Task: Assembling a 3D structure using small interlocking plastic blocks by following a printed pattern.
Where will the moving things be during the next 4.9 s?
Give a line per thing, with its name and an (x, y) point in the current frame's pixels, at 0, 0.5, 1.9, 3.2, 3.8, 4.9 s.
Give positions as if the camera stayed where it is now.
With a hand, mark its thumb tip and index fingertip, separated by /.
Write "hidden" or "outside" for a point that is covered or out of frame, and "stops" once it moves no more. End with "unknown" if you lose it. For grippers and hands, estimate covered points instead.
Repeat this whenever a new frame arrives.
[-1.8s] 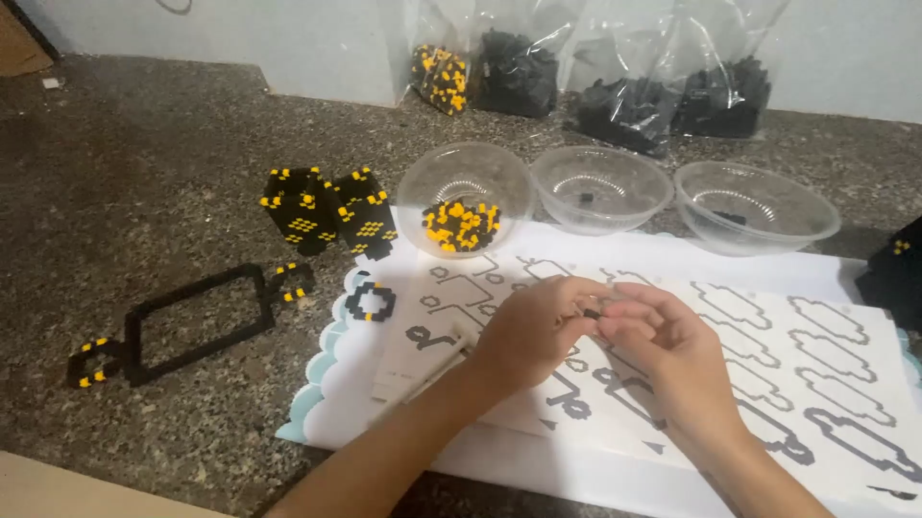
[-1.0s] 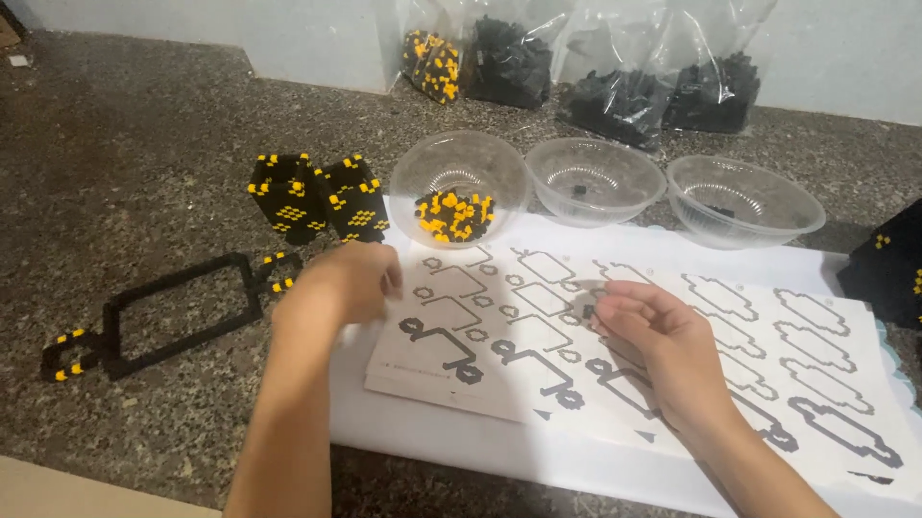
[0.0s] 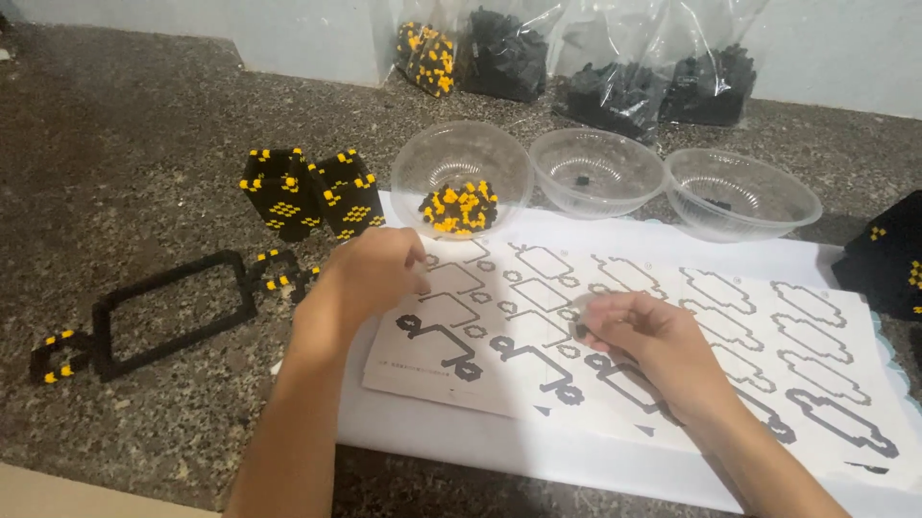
large black block box with yellow flowers: (887, 265) (887, 265) (887, 265) outside (873, 292) (692, 372)
small black L-shaped block piece: (581, 329) (567, 314) (530, 245) (355, 337) (366, 348) (366, 348)
left hand: (421, 286)/(418, 270) (514, 306)/(529, 314) (527, 250)/(525, 240) (360, 353)/(364, 323) (342, 331)/(357, 319) (667, 451)/(639, 290)
right hand: (588, 321)/(581, 308) (585, 322)/(580, 294) (679, 388)/(709, 355) (883, 253)/outside (789, 311)/(829, 274) (657, 383)/(680, 406)

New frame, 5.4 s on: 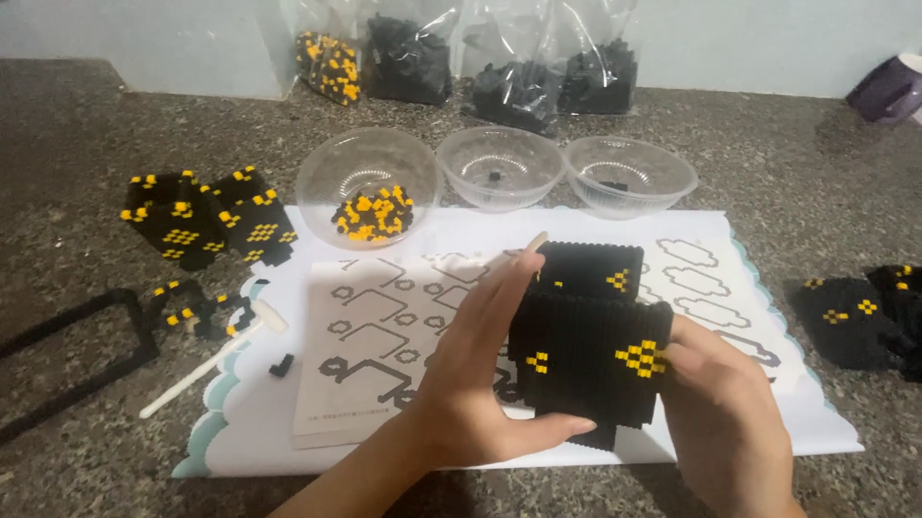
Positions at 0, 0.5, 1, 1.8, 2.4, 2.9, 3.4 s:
large black block box with yellow flowers: (588, 342) (592, 344) (599, 352) (678, 374) (764, 302) (712, 298) (706, 302)
left hand: (589, 417)/(529, 263) (592, 417)/(533, 267) (595, 430)/(545, 271) (483, 355)/(484, 302) (495, 399)/(481, 392) (312, 309)/(330, 295) (322, 304)/(345, 299)
right hand: (671, 352)/(607, 333) (681, 343)/(606, 338) (687, 351)/(641, 345) (673, 414)/(700, 385) (766, 304)/(789, 312) (677, 327)/(717, 322) (649, 340)/(679, 320)

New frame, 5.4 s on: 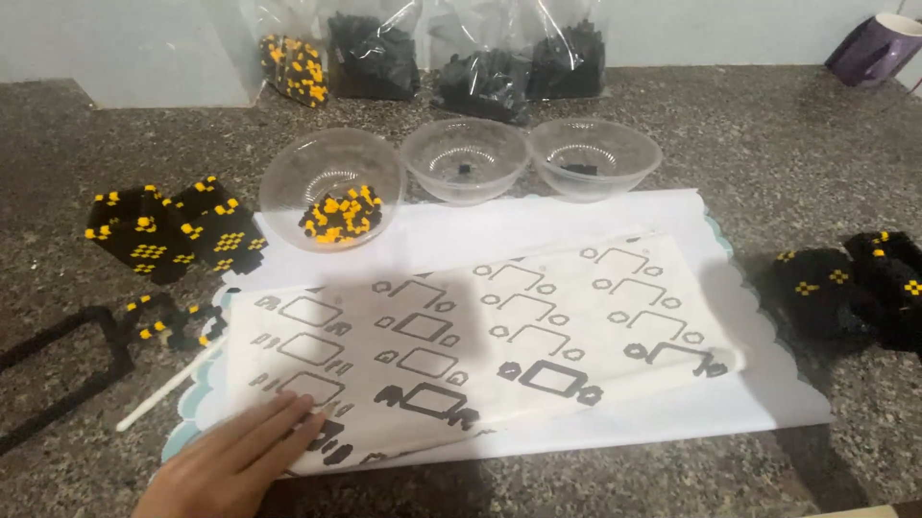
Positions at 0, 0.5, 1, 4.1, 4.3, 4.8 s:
large black block box with yellow flowers: hidden hidden (878, 311) (516, 386) (512, 376) (479, 257)
left hand: (268, 455)/(317, 418) (258, 441)/(314, 408) (261, 444)/(308, 397) (472, 438)/(430, 354) (451, 429)/(436, 357) (425, 264)/(411, 193)

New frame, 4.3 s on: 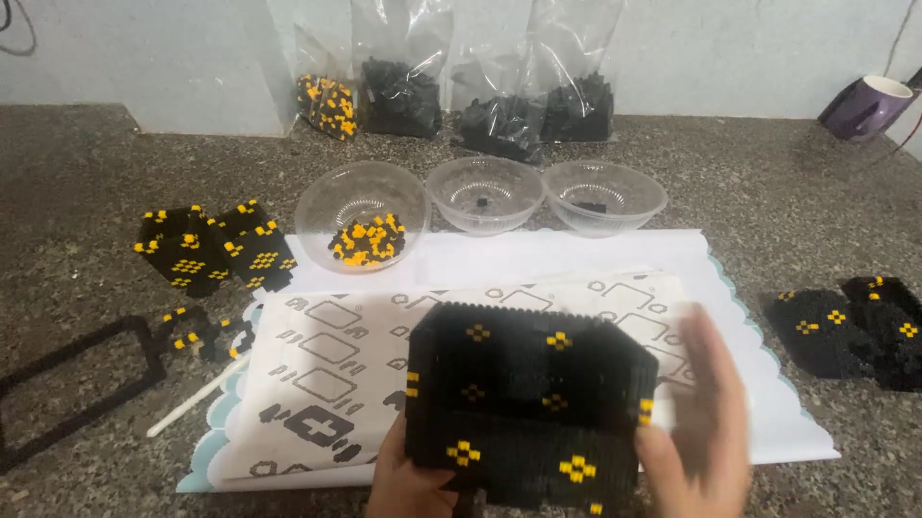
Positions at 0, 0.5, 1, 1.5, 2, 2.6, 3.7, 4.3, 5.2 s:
large black block box with yellow flowers: (529, 406) (508, 291) (489, 310) (493, 313) (502, 318) (482, 317) (482, 333) (483, 334) (468, 334)
left hand: (470, 455)/(454, 385) (462, 296)/(443, 229) (431, 273)/(450, 272) (439, 282)/(452, 275) (475, 340)/(421, 243) (447, 323)/(430, 250) (437, 294)/(452, 281) (438, 286)/(452, 280) (435, 291)/(446, 267)
right hand: (647, 427)/(690, 330) (587, 280)/(588, 219) (578, 297)/(570, 231) (585, 308)/(572, 236) (596, 304)/(572, 242) (565, 323)/(570, 239) (576, 321)/(551, 253) (582, 320)/(549, 252) (563, 316)/(534, 276)

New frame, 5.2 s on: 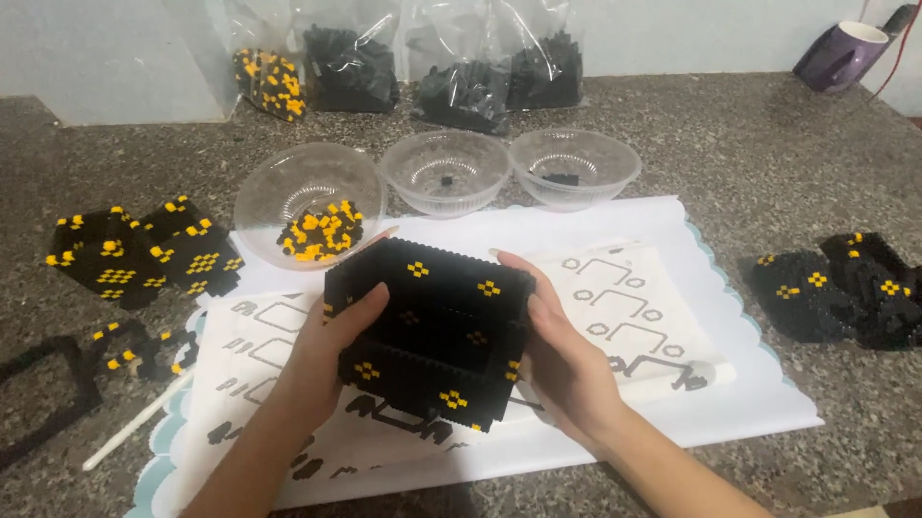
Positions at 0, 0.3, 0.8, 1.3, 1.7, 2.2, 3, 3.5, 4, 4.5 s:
large black block box with yellow flowers: (428, 332) (428, 330) (422, 329) (422, 330) (424, 335) (428, 336) (433, 337) (430, 338) (434, 345) (440, 373)
left hand: (385, 289)/(401, 258) (387, 284)/(401, 272) (377, 287)/(390, 267) (376, 277)/(391, 264) (368, 272)/(397, 279) (373, 276)/(401, 276) (381, 281)/(402, 274) (378, 280)/(398, 275) (378, 277)/(406, 285) (384, 291)/(420, 294)
right hand: (530, 306)/(499, 261) (531, 292)/(499, 251) (510, 325)/(502, 245) (510, 320)/(503, 241) (497, 335)/(510, 235) (499, 337)/(506, 239) (516, 323)/(503, 245) (518, 310)/(503, 242) (510, 328)/(513, 239) (485, 437)/(528, 260)

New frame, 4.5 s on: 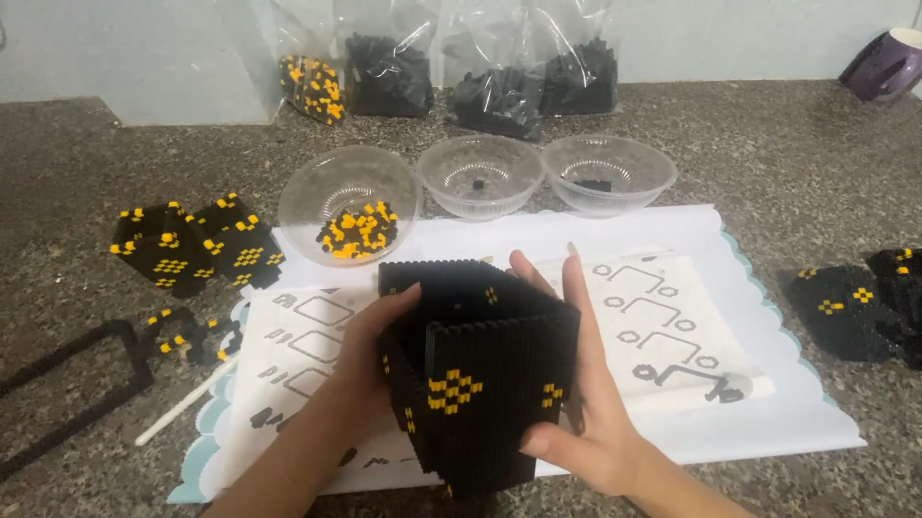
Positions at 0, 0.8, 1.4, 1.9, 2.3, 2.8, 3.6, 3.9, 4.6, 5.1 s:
large black block box with yellow flowers: (477, 371) (480, 372) (481, 371) (479, 365) (479, 362) (478, 362) (477, 357) (466, 340) (406, 285) (564, 252)
left hand: (422, 290)/(456, 294) (426, 292)/(454, 298) (426, 291)/(455, 296) (422, 286)/(447, 291) (422, 281)/(440, 292) (436, 351)/(423, 282) (424, 315)/(429, 284) (404, 274)/(422, 278) (350, 258)/(357, 254) (439, 362)/(412, 266)
right hand: (527, 433)/(570, 263) (533, 423)/(581, 258) (537, 425)/(582, 257) (538, 406)/(580, 254) (541, 395)/(580, 248) (544, 396)/(580, 249) (544, 382)/(576, 246) (542, 359)/(554, 248) (493, 358)/(486, 279) (590, 305)/(589, 240)

